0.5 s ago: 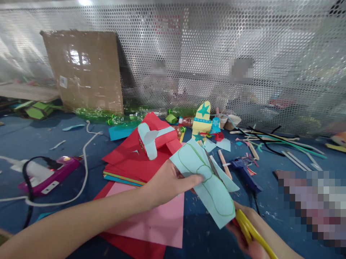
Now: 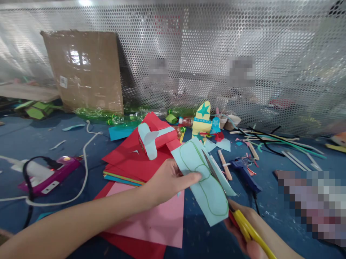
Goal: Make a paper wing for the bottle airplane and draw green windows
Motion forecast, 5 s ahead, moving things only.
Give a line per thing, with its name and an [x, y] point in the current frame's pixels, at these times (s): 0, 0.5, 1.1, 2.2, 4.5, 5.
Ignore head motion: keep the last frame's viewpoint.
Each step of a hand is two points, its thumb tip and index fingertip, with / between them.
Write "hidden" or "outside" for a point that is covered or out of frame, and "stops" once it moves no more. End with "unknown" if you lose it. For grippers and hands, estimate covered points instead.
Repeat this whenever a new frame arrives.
left hand: [205, 177]/[204, 179] [205, 178]/[207, 180] [211, 175]/[210, 178] [212, 182]/[215, 184] [206, 179]/[207, 181] [206, 179]/[206, 182]
right hand: [255, 238]/[215, 223] [255, 245]/[226, 230] [253, 255]/[212, 217] unknown

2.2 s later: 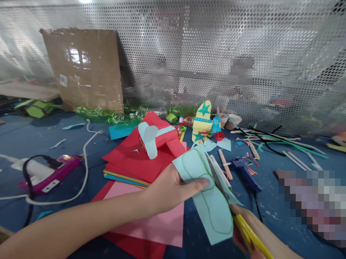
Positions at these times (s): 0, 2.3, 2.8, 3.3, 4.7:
left hand: [212, 181]/[216, 183] [207, 179]/[207, 181] [207, 179]/[207, 182] [207, 179]/[207, 181] [203, 174]/[191, 182]

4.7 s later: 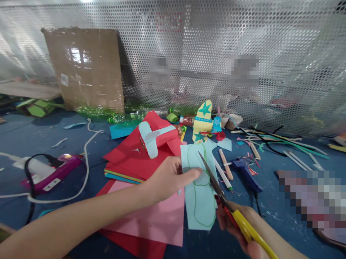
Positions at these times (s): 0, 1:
left hand: [203, 173]/[192, 181] [207, 178]/[210, 178]
right hand: [250, 239]/[224, 233] [249, 252]/[203, 227]

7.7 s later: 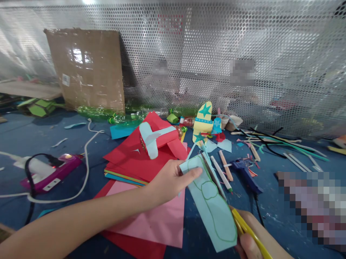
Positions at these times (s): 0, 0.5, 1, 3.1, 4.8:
left hand: [203, 170]/[196, 185] [202, 169]/[196, 185] [202, 168]/[194, 184] [206, 173]/[197, 190] [200, 165]/[198, 172]

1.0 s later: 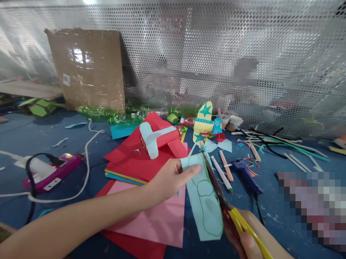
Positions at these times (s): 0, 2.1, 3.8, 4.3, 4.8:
left hand: [202, 168]/[194, 184] [206, 173]/[197, 190] [201, 165]/[199, 172] [194, 162]/[192, 153] unknown

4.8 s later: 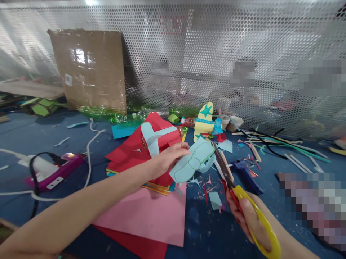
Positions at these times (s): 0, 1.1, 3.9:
right hand: [234, 192]/[230, 208] [242, 192]/[230, 207] unknown

